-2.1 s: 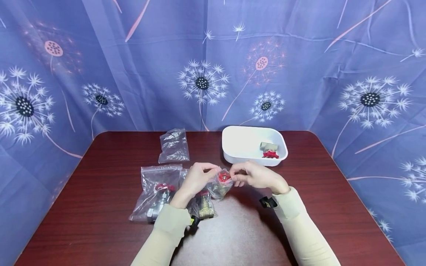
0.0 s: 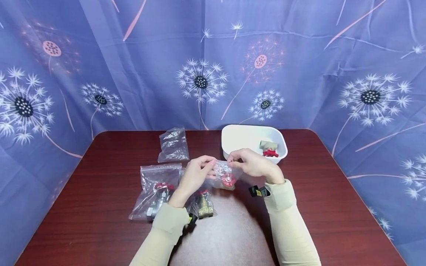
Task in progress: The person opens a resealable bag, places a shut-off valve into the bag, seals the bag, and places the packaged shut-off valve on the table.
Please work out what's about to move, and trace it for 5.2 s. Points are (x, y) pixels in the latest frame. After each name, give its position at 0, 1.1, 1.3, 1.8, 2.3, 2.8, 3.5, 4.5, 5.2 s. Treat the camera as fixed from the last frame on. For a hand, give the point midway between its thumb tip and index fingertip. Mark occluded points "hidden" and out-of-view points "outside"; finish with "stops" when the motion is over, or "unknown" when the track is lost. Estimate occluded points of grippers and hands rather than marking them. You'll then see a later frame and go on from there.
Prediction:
right hand: (231, 166) (219, 162) (219, 162) (222, 162) (225, 162) (226, 163) (229, 163) stops

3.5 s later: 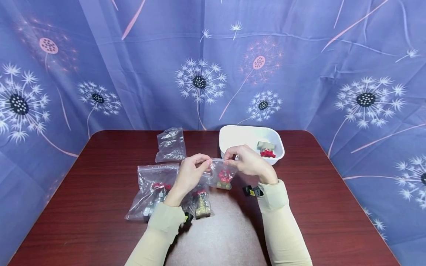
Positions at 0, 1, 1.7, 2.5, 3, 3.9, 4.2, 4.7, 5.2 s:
right hand: (227, 164) (232, 164) (230, 163) (233, 163) (236, 164) (235, 163) (239, 164) stops

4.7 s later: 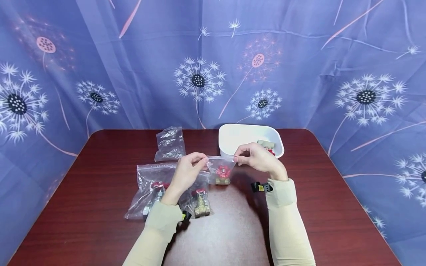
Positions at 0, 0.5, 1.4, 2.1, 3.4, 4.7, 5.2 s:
small clear bag with red-handled brass valve: (222, 171) (222, 170) (227, 179) (230, 192) stops
left hand: (210, 160) (211, 159) (215, 160) (219, 173) (174, 139) (162, 150) (162, 142)
right hand: (238, 161) (238, 160) (240, 159) (240, 173) (242, 167) (227, 156) (226, 153)

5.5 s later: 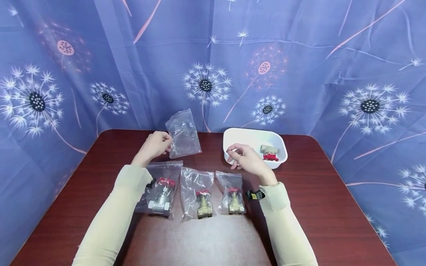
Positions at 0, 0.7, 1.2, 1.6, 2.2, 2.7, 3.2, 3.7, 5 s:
clear resealable bag: (183, 134) (207, 148) (214, 156) (215, 160) (216, 161) (223, 154) (226, 155) (226, 157) (232, 161)
left hand: (174, 142) (197, 157) (203, 161) (203, 162) (202, 160) (214, 154) (223, 157) (224, 169) (222, 157)
right hand: (229, 152) (225, 141) (225, 138) (228, 146) (232, 154) (237, 150) (233, 150) (237, 145) (245, 145)

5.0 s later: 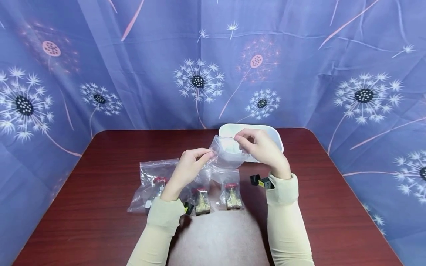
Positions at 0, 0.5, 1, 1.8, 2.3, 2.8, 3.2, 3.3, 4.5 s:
clear resealable bag: (226, 157) (228, 152) (235, 159) (247, 165) (242, 165) (235, 159) (231, 158) stops
beige valve with red handwheel: (266, 147) (266, 147) (266, 147) (267, 147) (269, 148) (261, 147) (258, 149) (257, 148) (259, 144)
left hand: (216, 154) (218, 151) (224, 155) (238, 162) (234, 160) (227, 156) (222, 154) stops
right hand: (239, 141) (256, 135) (259, 138) (263, 145) (270, 148) (269, 150) (266, 151) (264, 149) (259, 137)

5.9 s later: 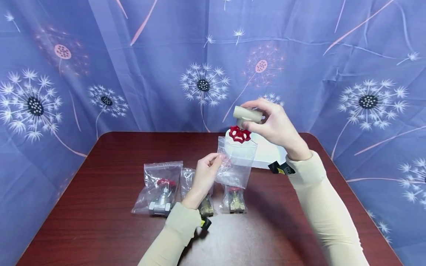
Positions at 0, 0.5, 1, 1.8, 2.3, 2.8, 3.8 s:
clear resealable bag: (236, 162) (233, 161) (231, 160) (229, 161) (232, 164) (233, 169) (219, 161)
beige valve with red handwheel: (244, 123) (238, 133) (237, 141) (234, 148) (237, 154) (237, 162) (219, 161)
left hand: (227, 156) (224, 155) (222, 150) (222, 148) (226, 152) (228, 152) (211, 145)
right hand: (244, 117) (238, 127) (238, 134) (235, 140) (238, 147) (239, 154) (224, 142)

